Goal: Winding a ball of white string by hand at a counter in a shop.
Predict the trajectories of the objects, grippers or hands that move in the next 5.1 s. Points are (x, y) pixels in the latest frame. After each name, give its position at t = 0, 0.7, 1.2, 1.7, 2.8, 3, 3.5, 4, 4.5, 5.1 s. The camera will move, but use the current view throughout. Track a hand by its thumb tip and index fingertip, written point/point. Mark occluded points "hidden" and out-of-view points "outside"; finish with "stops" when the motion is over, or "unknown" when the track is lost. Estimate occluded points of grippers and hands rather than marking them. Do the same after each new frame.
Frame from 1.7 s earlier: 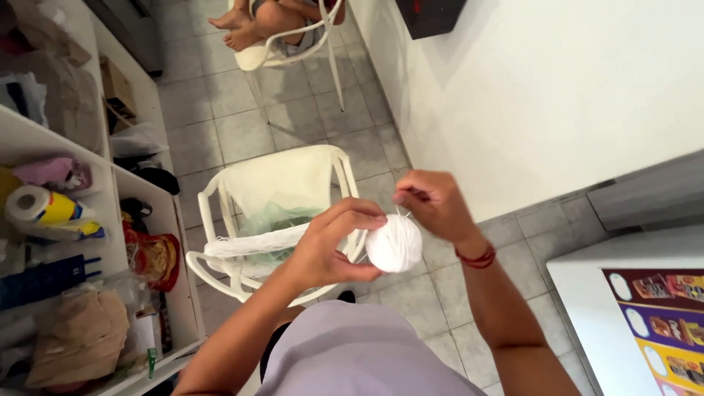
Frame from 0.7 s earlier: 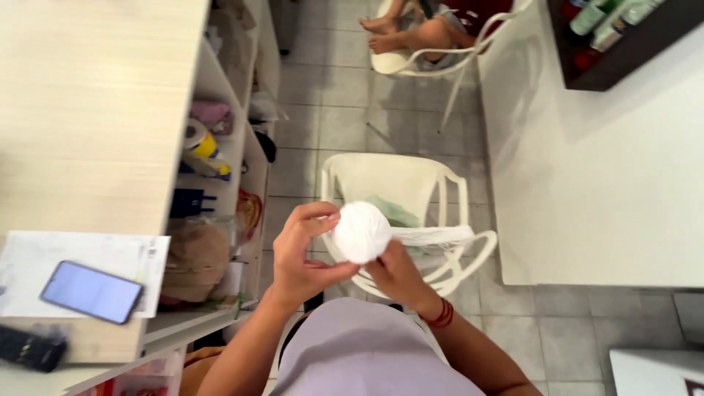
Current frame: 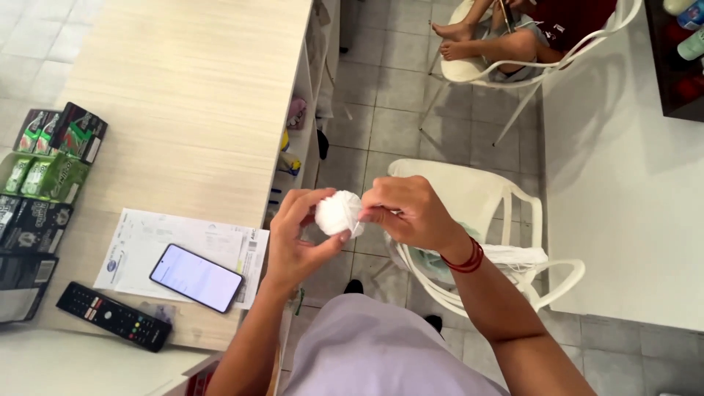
ball of white string: (340, 215) (338, 160) (370, 144) (493, 177) outside outside outside outside (618, 320) (471, 247)
left hand: (349, 231)/(328, 195) (341, 176)/(320, 149) (374, 171)/(348, 126) (490, 197)/(489, 163) outside outside outside outside (609, 339)/(615, 305) (464, 262)/(460, 240)
right hand: (358, 210)/(362, 214) (358, 201)/(368, 213) (359, 102)/(365, 113) (520, 189)/(515, 198) outside outside outside (685, 275)/(678, 291) (654, 313)/(645, 321) (501, 305)/(501, 314)

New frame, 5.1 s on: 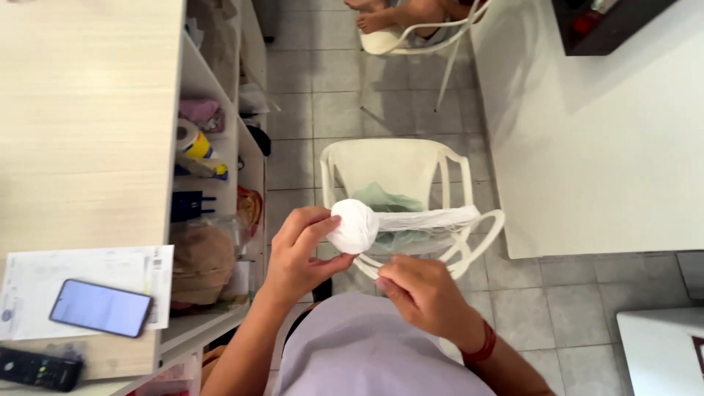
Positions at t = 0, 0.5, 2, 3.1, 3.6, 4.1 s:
ball of white string: (352, 225) (265, 253) (239, 211) (260, 233) (241, 198) (276, 185)
left hand: (352, 242)/(335, 222) (267, 274)/(251, 240) (248, 237)/(229, 192) (267, 267)/(247, 213) (256, 229)/(228, 173) (278, 217)/(263, 159)
right hand: (382, 278)/(387, 286) (270, 192)/(276, 206) (248, 226)/(253, 237) (253, 231)/(274, 234) (241, 172)/(256, 186) (278, 161)/(287, 167)

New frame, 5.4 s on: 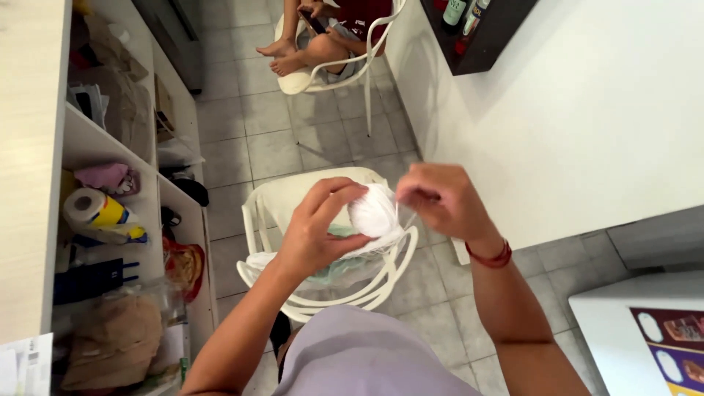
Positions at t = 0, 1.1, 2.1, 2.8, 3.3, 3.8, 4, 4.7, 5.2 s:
ball of white string: (374, 210) (494, 189) (417, 250) (248, 258) (174, 279) (128, 286) (131, 294) (91, 303) (53, 279)
left hand: (375, 229)/(364, 191) (494, 214)/(482, 165) (420, 288)/(398, 219) (259, 287)/(228, 241) (176, 313)/(160, 260) (140, 313)/(115, 267) (134, 325)/(115, 274) (95, 334)/(78, 281) (69, 302)/(20, 273)
right hand: (394, 196)/(396, 201) (457, 146)/(469, 156) (438, 325)/(437, 329) (271, 305)/(281, 302) (180, 281)/(207, 278) (124, 282)/(135, 280) (146, 252)/(154, 260) (90, 268)/(101, 276) (74, 319)/(92, 327)

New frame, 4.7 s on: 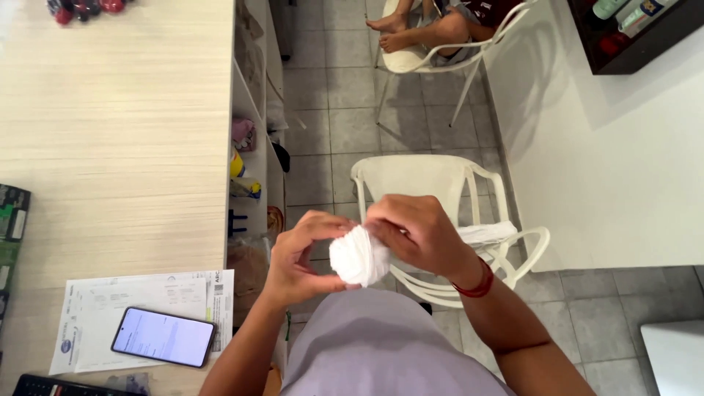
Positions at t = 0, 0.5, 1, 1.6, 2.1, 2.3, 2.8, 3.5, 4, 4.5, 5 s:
ball of white string: (359, 255) (321, 226) (339, 254) (352, 259) (349, 238) (362, 257) (352, 220) (503, 290) (615, 291) (612, 261) (642, 270)
left hand: (361, 284)/(347, 233) (331, 250)/(296, 216) (341, 285)/(319, 233) (358, 289)/(338, 237) (358, 262)/(331, 222) (370, 285)/(347, 237) (361, 240)/(332, 210) (488, 313)/(506, 256) (609, 313)/(617, 261) (614, 286)/(606, 238) (645, 299)/(632, 246)
right hand: (366, 222)/(364, 231) (349, 267)/(355, 277) (333, 240)/(347, 241) (359, 211)/(359, 218) (372, 260)/(373, 267) (369, 205)/(369, 214) (368, 267)/(370, 274) (493, 233)/(489, 240) (588, 243)/(588, 259) (646, 285)/(650, 286) (597, 226)/(593, 229)

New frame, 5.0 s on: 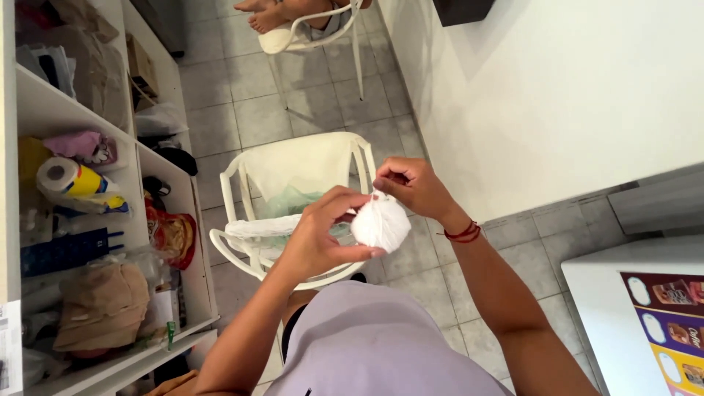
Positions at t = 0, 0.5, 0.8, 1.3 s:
ball of white string: (381, 224) (379, 198) (384, 212) (352, 234)
left hand: (382, 254)/(373, 202) (390, 227)/(362, 174) (391, 242)/(367, 188) (358, 263)/(342, 211)
right hand: (369, 185)/(376, 188) (407, 188)/(412, 194) (402, 275)/(405, 274) (386, 249)/(331, 226)

